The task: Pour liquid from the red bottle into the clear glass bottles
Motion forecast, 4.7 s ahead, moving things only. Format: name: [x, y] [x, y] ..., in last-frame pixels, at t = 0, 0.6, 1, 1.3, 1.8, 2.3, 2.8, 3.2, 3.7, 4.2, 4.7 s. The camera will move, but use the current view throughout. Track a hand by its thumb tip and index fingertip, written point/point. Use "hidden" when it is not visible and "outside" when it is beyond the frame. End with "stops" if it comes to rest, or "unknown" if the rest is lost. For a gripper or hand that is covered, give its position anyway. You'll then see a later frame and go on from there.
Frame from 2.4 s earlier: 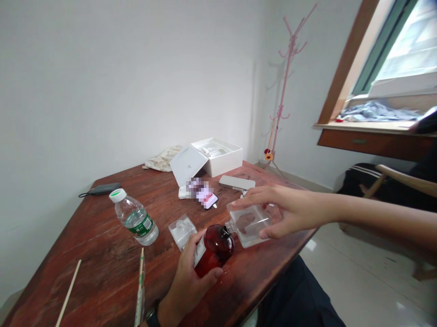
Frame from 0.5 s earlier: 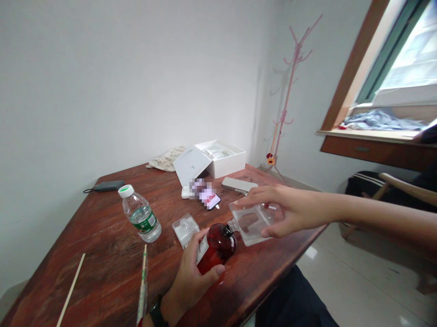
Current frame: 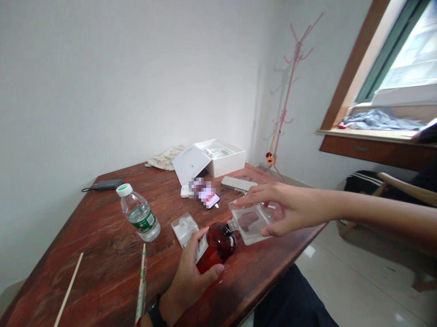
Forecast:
square clear glass bottle: [253, 221] [253, 221] [252, 221] [252, 221] [251, 221] [248, 219] [246, 218] [245, 217] [242, 216] stops
right hand: [263, 238]/[231, 207] [262, 238]/[230, 208] [263, 237]/[230, 208] [262, 238]/[230, 208] [261, 239]/[228, 208] [256, 236]/[227, 207] [256, 234]/[225, 206] [255, 236]/[225, 207] [255, 236]/[223, 207] [254, 237]/[219, 209] [255, 238]/[219, 209]

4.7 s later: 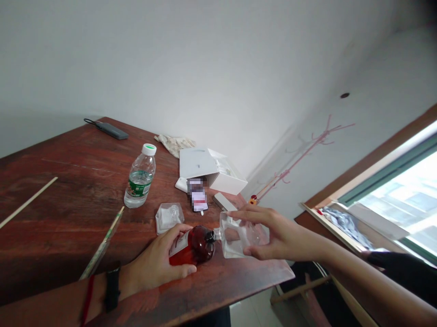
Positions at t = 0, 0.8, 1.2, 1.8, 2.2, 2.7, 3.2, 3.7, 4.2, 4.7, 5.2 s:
square clear glass bottle: [240, 234] [240, 235] [239, 234] [239, 234] [239, 233] [238, 233] [236, 232] [235, 231] [234, 231] stops
right hand: [245, 259]/[224, 217] [243, 260]/[220, 217] [241, 258]/[219, 218] [241, 256]/[218, 218] [241, 256]/[217, 218] [241, 254]/[216, 218] [241, 251]/[214, 216] [243, 250]/[212, 215] [243, 248]/[209, 216] [241, 248]/[207, 215] [241, 248]/[203, 216]

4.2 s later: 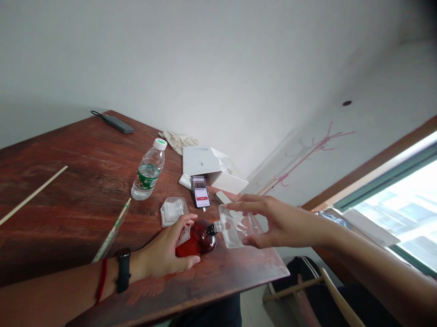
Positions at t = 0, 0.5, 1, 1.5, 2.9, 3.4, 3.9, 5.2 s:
red bottle with white label: [197, 239] [197, 239] [198, 239] [197, 239] [197, 240] [196, 240] [197, 240] [204, 232]
square clear glass bottle: [240, 225] [239, 224] [238, 224] [237, 223] [233, 221] [231, 220] [232, 221] [210, 210]
left hand: [197, 261]/[197, 218] [197, 260]/[196, 219] [197, 261]/[197, 219] [196, 261]/[197, 218] [197, 262]/[198, 219] [197, 263]/[199, 220] [196, 262]/[197, 219] [183, 202]/[182, 197]
right hand: [247, 241]/[217, 210] [246, 241]/[215, 209] [246, 241]/[212, 209] [246, 240]/[213, 210] [243, 237]/[210, 209] [240, 236]/[206, 212] [242, 237]/[211, 204] [210, 226]/[211, 206]

